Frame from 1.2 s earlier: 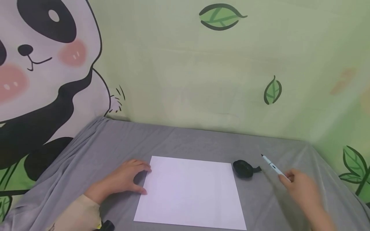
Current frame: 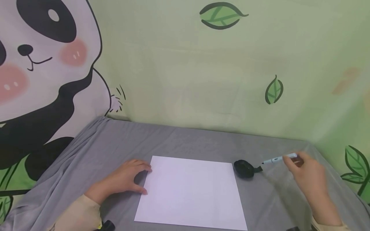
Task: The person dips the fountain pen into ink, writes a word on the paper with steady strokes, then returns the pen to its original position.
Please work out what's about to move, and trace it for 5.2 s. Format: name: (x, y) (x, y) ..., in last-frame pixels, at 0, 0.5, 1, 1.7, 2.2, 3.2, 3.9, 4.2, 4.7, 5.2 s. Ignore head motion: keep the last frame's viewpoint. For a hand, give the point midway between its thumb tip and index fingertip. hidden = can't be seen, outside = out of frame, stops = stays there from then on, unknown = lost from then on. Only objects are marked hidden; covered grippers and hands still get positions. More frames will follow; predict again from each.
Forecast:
light blue fountain pen: (280, 158) (277, 158) (275, 158) (275, 158) (272, 159) (267, 158) (259, 161) stops
right hand: (277, 154) (272, 151) (270, 149) (269, 148) (264, 149) (260, 151) (252, 154) stops

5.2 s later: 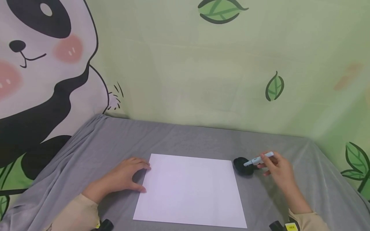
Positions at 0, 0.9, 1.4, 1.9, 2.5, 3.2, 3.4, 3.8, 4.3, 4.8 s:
light blue fountain pen: (258, 159) (258, 159) (259, 158) (261, 158) (262, 156) (257, 152) (254, 152) (246, 150) (232, 150) (225, 153)
right hand: (252, 152) (252, 152) (254, 151) (255, 151) (255, 148) (245, 145) (240, 145) (233, 143) (223, 144) (214, 149)

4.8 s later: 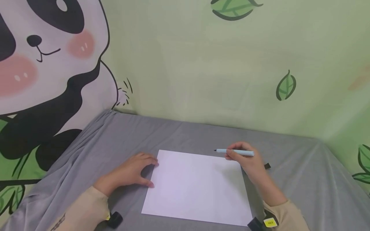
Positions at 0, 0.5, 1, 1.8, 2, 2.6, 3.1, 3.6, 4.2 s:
light blue fountain pen: (234, 152) (227, 152) (218, 155) (209, 162) (208, 163) (208, 163) stops
right hand: (222, 148) (215, 148) (206, 152) (197, 156) (197, 157) (196, 158) (194, 162) stops

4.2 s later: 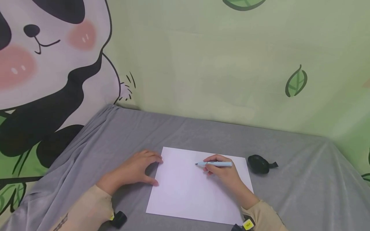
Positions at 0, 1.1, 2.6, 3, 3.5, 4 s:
light blue fountain pen: (214, 164) (214, 164) (219, 164) (220, 164) (222, 164) (224, 164)
right hand: (201, 160) (202, 160) (206, 160) (208, 161) stops

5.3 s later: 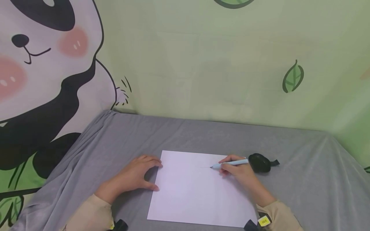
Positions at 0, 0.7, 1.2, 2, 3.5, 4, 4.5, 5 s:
light blue fountain pen: (230, 164) (230, 164) (231, 163) (230, 159) (220, 163) stops
right hand: (215, 161) (217, 161) (217, 160) (214, 153) (206, 158) stops

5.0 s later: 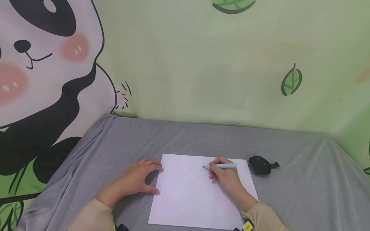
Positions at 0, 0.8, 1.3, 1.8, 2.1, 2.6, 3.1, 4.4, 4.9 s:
light blue fountain pen: (220, 166) (220, 167) (220, 169) (219, 170) (218, 171) (216, 173) (215, 173) (217, 172) (220, 169)
right hand: (206, 162) (207, 163) (206, 165) (204, 166) (203, 167) (202, 169) (201, 170) (202, 167) (204, 163)

